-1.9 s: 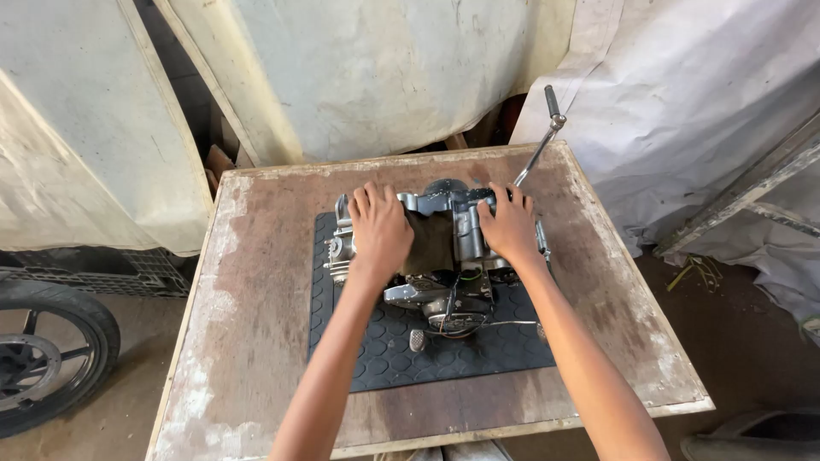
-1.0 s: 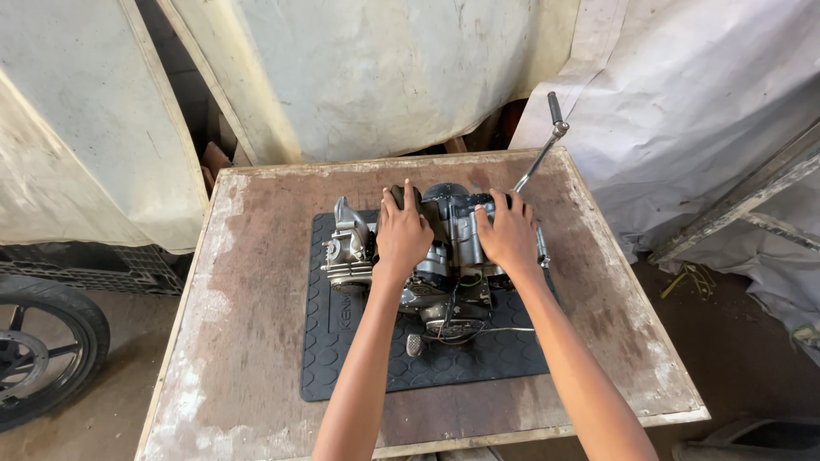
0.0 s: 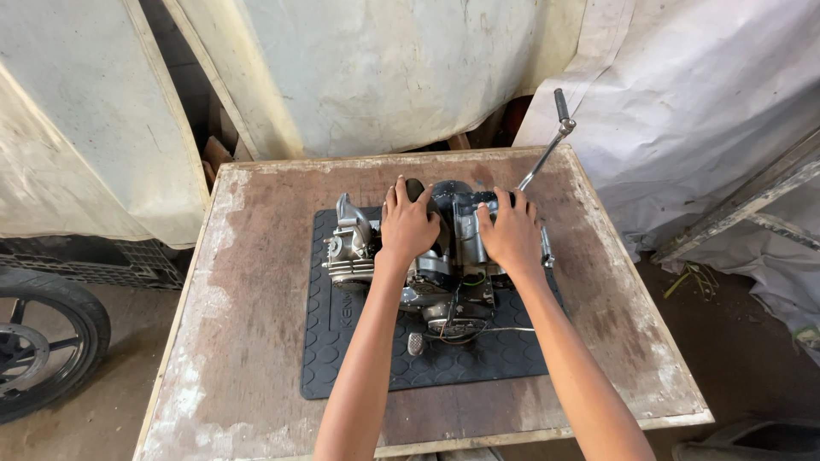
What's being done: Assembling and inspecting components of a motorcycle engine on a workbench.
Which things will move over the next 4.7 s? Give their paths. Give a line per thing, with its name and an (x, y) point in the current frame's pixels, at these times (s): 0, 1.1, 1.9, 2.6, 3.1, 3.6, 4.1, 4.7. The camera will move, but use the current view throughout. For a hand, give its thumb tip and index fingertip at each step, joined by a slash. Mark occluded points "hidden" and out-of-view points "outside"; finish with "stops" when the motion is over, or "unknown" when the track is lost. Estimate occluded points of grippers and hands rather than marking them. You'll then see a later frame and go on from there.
dark olive cloth: (411, 202) (416, 210) (416, 244) (411, 204) (425, 245) (420, 216) (406, 212) (410, 211)
left hand: (434, 217)/(429, 188) (437, 220)/(415, 181) (446, 266)/(426, 220) (435, 215)/(390, 176) (450, 270)/(412, 212) (447, 233)/(391, 177) (430, 230)/(387, 189) (430, 226)/(392, 181)

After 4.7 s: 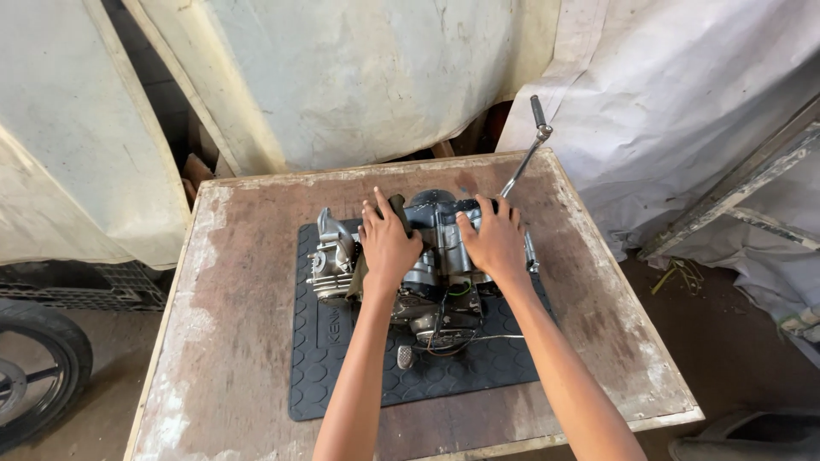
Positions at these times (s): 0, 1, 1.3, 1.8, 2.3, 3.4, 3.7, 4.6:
dark olive cloth: (393, 220) (397, 227) (397, 206) (387, 211) (396, 238) (391, 247) (391, 218) (406, 249)
left hand: (414, 235)/(374, 191) (432, 257)/(382, 213) (428, 212)/(382, 175) (404, 217)/(371, 200) (431, 276)/(399, 235) (423, 283)/(414, 244) (403, 228)/(384, 199) (392, 244)/(387, 237)

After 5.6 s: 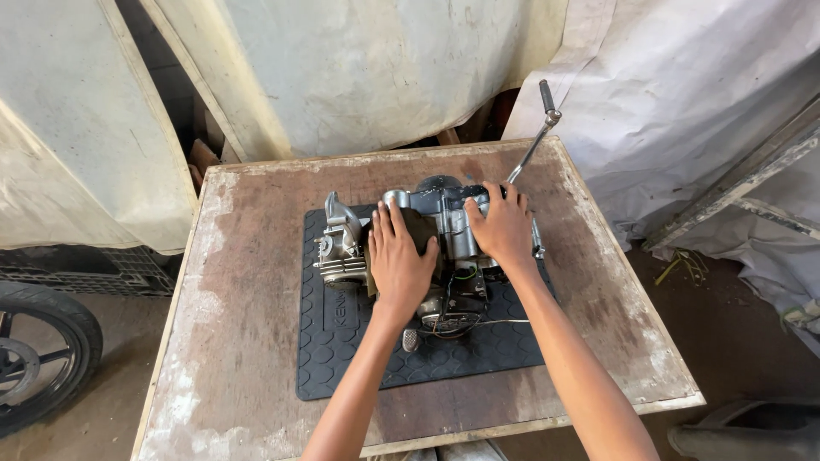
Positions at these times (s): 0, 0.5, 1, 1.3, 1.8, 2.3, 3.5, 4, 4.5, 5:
dark olive cloth: (410, 238) (407, 218) (415, 243) (407, 214) (415, 257) (396, 197) (401, 206) (410, 246) (401, 219) (413, 246)
left hand: (432, 242)/(389, 199) (432, 230)/(383, 185) (437, 264)/(388, 210) (437, 225)/(389, 178) (420, 256)/(389, 222) (411, 195)/(378, 177) (428, 210)/(399, 171) (430, 255)/(391, 218) (429, 221)/(381, 193) (434, 252)/(392, 212)

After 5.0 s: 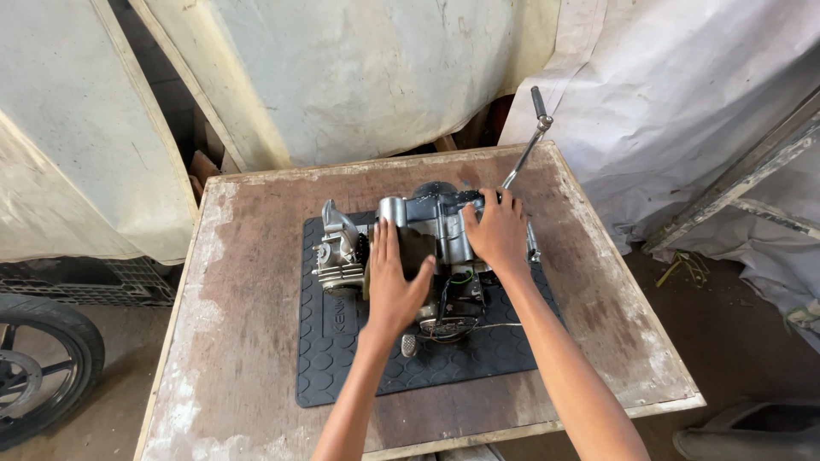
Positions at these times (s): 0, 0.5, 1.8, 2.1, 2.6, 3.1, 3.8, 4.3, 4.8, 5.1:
dark olive cloth: (410, 252) (400, 249) (402, 227) (391, 224) (383, 248) (426, 225) (439, 223) (440, 233) (438, 215) (434, 192)
left hand: (431, 258)/(389, 219) (424, 264)/(379, 221) (431, 218)/(391, 194) (401, 214)/(375, 193) (423, 228)/(401, 196) (432, 189)/(419, 165) (452, 221)/(440, 196) (415, 208)/(419, 193) (399, 212)/(385, 195) (395, 210)/(383, 195)
right hand: (470, 206)/(481, 195) (469, 205)/(480, 194) (466, 207)/(479, 195) (469, 207)/(479, 196) (478, 199)/(477, 195) (483, 200)/(480, 193) (475, 200)/(474, 192) (474, 204)/(475, 192) (432, 236)/(429, 213) (419, 220)/(409, 209)

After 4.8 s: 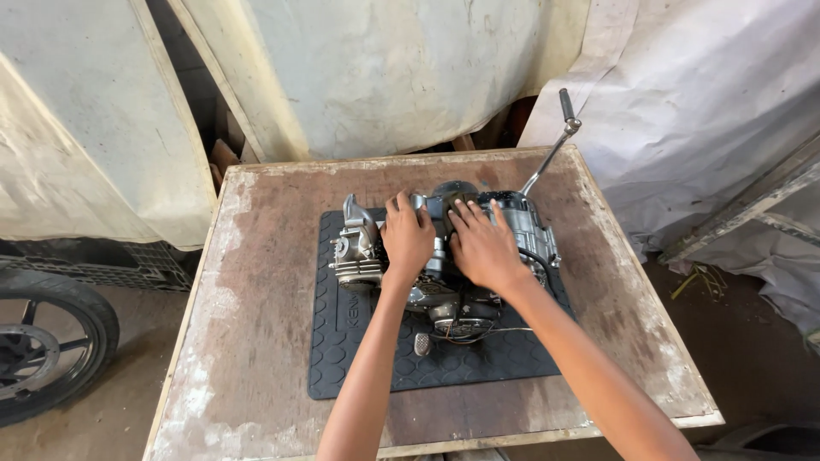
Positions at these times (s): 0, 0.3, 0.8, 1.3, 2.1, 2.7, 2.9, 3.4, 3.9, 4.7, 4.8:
dark olive cloth: (461, 215) (456, 193) (481, 191) (458, 193) (468, 184) (478, 193) (479, 192) (476, 187) (484, 193) (481, 183) (484, 181)
right hand: (454, 237)/(452, 213) (440, 220)/(430, 209) (472, 204)/(475, 187) (435, 206)/(427, 197) (453, 176)/(473, 193) (461, 198)/(478, 194) (463, 204)/(474, 190) (462, 191)/(478, 195) (465, 208)/(471, 191) (475, 183)/(485, 206) (479, 180)/(489, 205)

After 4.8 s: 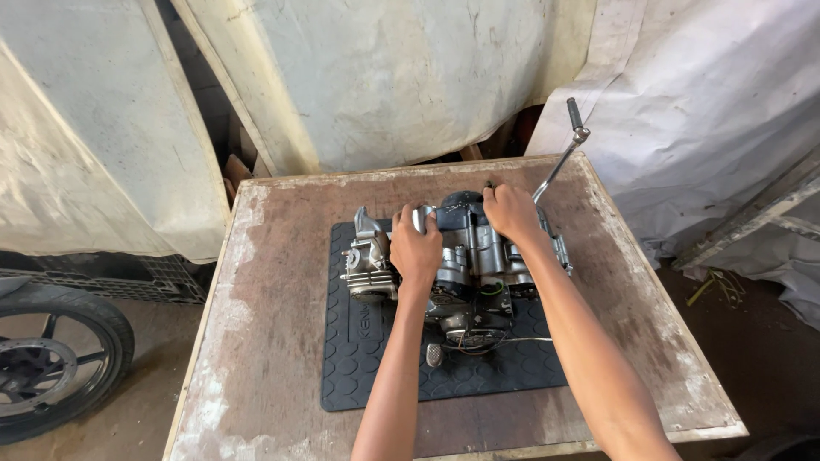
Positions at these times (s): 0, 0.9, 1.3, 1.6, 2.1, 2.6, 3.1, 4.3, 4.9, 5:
dark olive cloth: (493, 190) (487, 197) (488, 201) (485, 192) (481, 199) (477, 195) (474, 205) (474, 208) (455, 201) (455, 202)
right hand: (488, 188)/(499, 213) (481, 206)/(487, 193) (472, 224)/(480, 200) (474, 201)/(480, 191) (471, 221)/(477, 204) (466, 212)/(473, 195) (465, 231)/(473, 206) (471, 242)/(462, 221) (455, 234)/(444, 230) (455, 234)/(445, 228)

